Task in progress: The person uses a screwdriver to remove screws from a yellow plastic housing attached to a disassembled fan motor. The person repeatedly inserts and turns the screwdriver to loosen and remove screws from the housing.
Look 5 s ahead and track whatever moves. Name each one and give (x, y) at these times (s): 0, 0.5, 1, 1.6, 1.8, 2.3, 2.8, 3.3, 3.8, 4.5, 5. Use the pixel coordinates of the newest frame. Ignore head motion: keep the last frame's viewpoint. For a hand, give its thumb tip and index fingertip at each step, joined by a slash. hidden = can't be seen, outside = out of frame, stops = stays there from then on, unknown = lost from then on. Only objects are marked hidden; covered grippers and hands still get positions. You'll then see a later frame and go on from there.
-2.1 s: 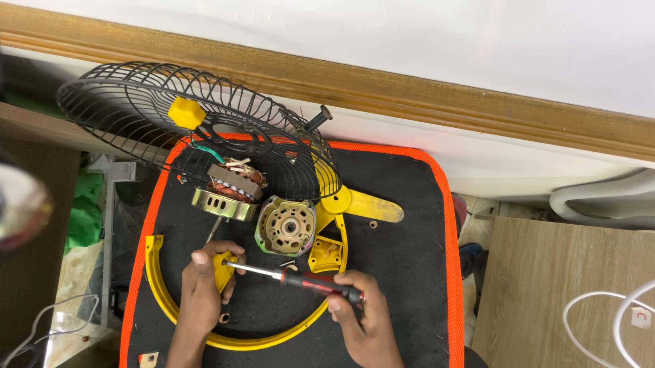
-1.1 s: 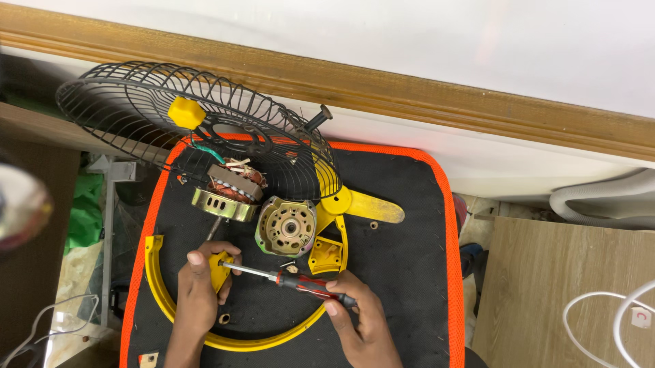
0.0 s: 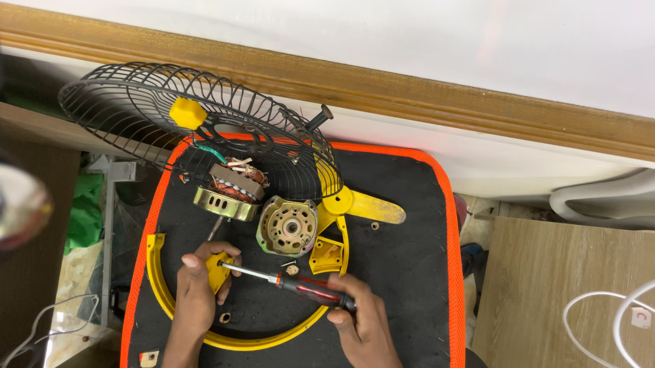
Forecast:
red and black screwdriver: (290, 283) (288, 283) (299, 284) (286, 285) (295, 287) (340, 278) (373, 251) (324, 273) (350, 287) (348, 287) (318, 266)
small yellow plastic housing: (218, 270) (214, 269) (224, 276) (214, 274) (219, 276) (249, 278) (230, 286) (251, 288) (268, 300) (278, 296) (274, 277)
left hand: (187, 255)/(236, 255) (177, 261)/(232, 252) (189, 267)/(241, 260) (181, 262)/(234, 257) (187, 266)/(236, 257) (258, 299)/(260, 247) (204, 293)/(230, 240) (245, 295)/(265, 262) (281, 314)/(283, 280) (293, 309)/(289, 283) (286, 285)/(272, 264)
right hand: (328, 300)/(333, 277) (320, 300)/(331, 273) (338, 294)/(344, 278) (332, 308)/(336, 288) (337, 298)/(343, 276) (393, 277)/(407, 253) (399, 276)/(389, 261) (330, 299)/(336, 272) (323, 302)/(326, 282) (327, 303)/(321, 287) (309, 302)/(327, 252)

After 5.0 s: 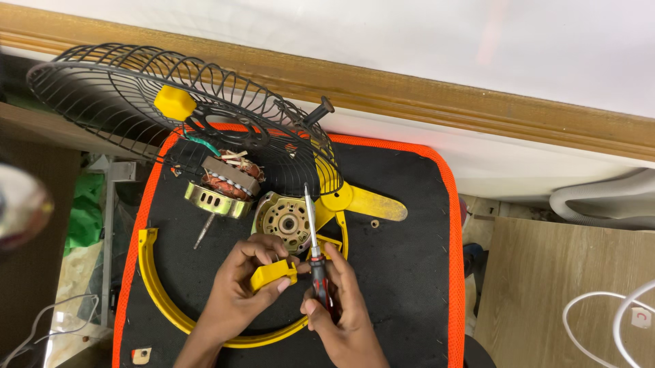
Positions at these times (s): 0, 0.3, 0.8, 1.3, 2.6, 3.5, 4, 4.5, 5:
red and black screwdriver: (317, 264) (317, 290) (333, 288) (329, 295) (339, 297) (338, 286) (341, 283) (334, 296) (326, 278)
small yellow plastic housing: (273, 274) (254, 266) (257, 249) (259, 251) (260, 246) (269, 243) (255, 240) (260, 240) (261, 239)
left hand: (285, 283)/(272, 261) (275, 266)/(268, 243) (254, 242)/(266, 225) (272, 250)/(276, 228) (267, 248)/(277, 219) (258, 251)/(267, 208) (258, 243)/(260, 216) (263, 244)/(269, 219) (263, 242)/(267, 215)
right hand: (308, 300)/(327, 250) (315, 321)/(327, 274) (330, 325)/(350, 306) (339, 321)/(373, 303) (369, 339)/(411, 317) (387, 327)/(427, 292) (387, 319)/(430, 287) (366, 333)/(416, 312) (347, 305)/(379, 280)

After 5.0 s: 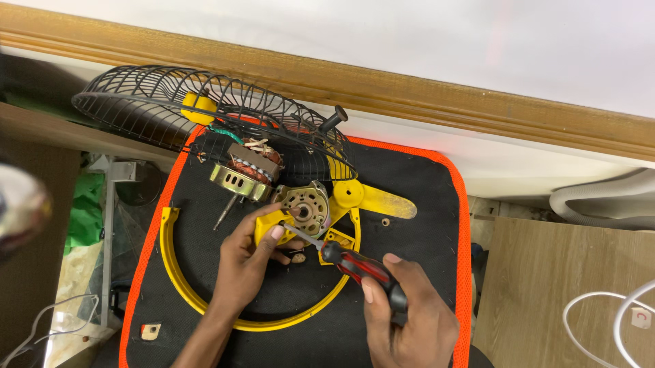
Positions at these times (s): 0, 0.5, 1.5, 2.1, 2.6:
red and black screwdriver: (342, 258) (323, 263) (326, 260) stops
right hand: (361, 283)/(392, 257) (336, 302)/(353, 282) (336, 297)/(359, 274) (344, 296)/(369, 266) (342, 295)/(359, 270)

